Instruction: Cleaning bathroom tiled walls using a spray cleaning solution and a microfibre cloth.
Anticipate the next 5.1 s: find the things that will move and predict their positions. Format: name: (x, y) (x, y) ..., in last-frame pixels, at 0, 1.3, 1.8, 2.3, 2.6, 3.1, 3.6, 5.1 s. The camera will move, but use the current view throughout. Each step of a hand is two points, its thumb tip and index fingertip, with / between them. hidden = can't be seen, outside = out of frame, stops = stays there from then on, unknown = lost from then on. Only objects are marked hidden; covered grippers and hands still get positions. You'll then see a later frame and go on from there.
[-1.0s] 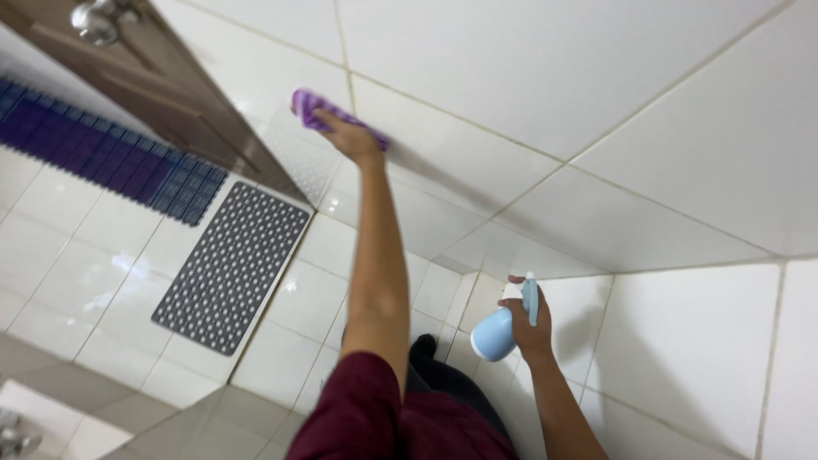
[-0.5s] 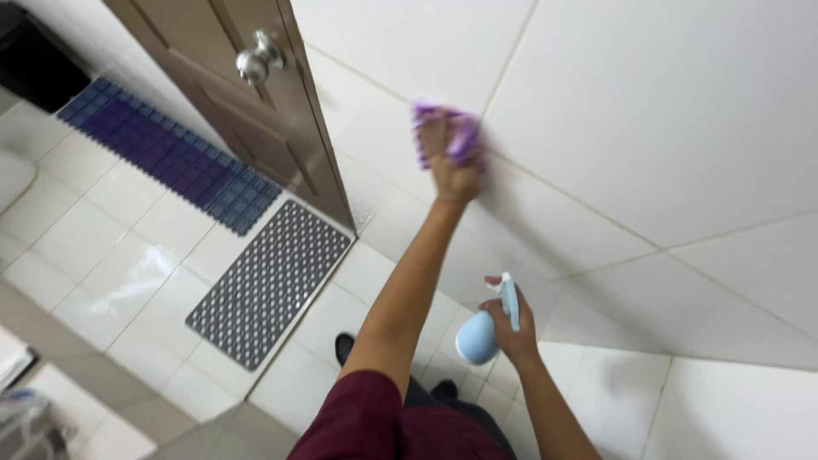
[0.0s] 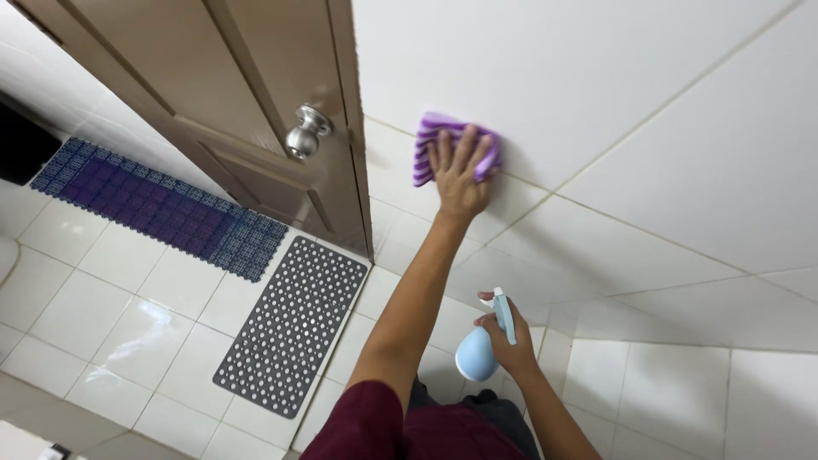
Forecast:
purple striped microfibre cloth: (454, 148) (150, 238) (82, 213) (86, 198) (86, 209) (29, 189) (29, 199) outside
light blue spray bottle: (483, 344) (191, 222) (91, 222) (95, 222) (108, 218) (145, 203) (135, 184) (91, 178)
left hand: (482, 162)/(478, 137) (124, 243)/(143, 229) (77, 214)/(117, 206) (73, 210)/(101, 197) (72, 203)/(82, 196) outside outside outside
right hand: (488, 320)/(483, 299) (166, 217)/(173, 199) (77, 221)/(89, 182) (78, 218)/(97, 183) (92, 210)/(106, 182) (135, 189)/(142, 162) (117, 174)/(133, 146) (65, 179)/(73, 146)

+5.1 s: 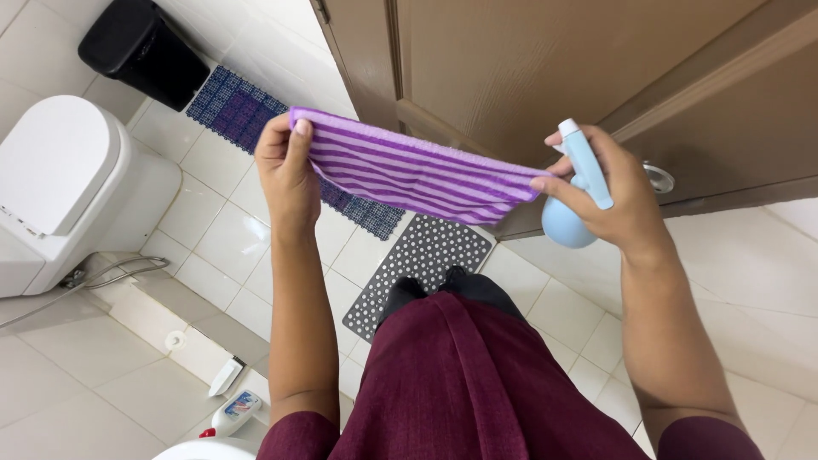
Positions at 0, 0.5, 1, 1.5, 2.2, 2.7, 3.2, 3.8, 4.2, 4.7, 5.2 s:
purple striped microfibre cloth: (415, 170) (462, 184) (429, 170) (436, 171) (421, 164) (387, 192) (412, 179) (417, 242) (467, 206) (557, 216) (561, 255)
light blue spray bottle: (574, 195) (491, 213) (496, 209) (485, 209) (476, 201) (461, 211) (492, 188) (479, 212) (546, 214) (611, 259) (617, 278)
left hand: (303, 127)/(307, 122) (459, 185)/(453, 181) (420, 173)/(411, 168) (443, 186)/(437, 179) (416, 182)/(414, 173) (363, 171)/(366, 164) (362, 155)/(366, 149) (445, 214)/(451, 197) (454, 227)/(454, 198) (522, 199)/(537, 204) (536, 246)/(547, 247)
right hand: (532, 186)/(544, 148) (466, 169)/(472, 144) (462, 171)/(471, 141) (452, 170)/(458, 146) (452, 172)/(447, 152) (426, 216)/(428, 178) (463, 182)/(471, 145) (454, 227)/(462, 165) (514, 210)/(526, 170) (619, 207)/(634, 195) (630, 233)/(643, 222)

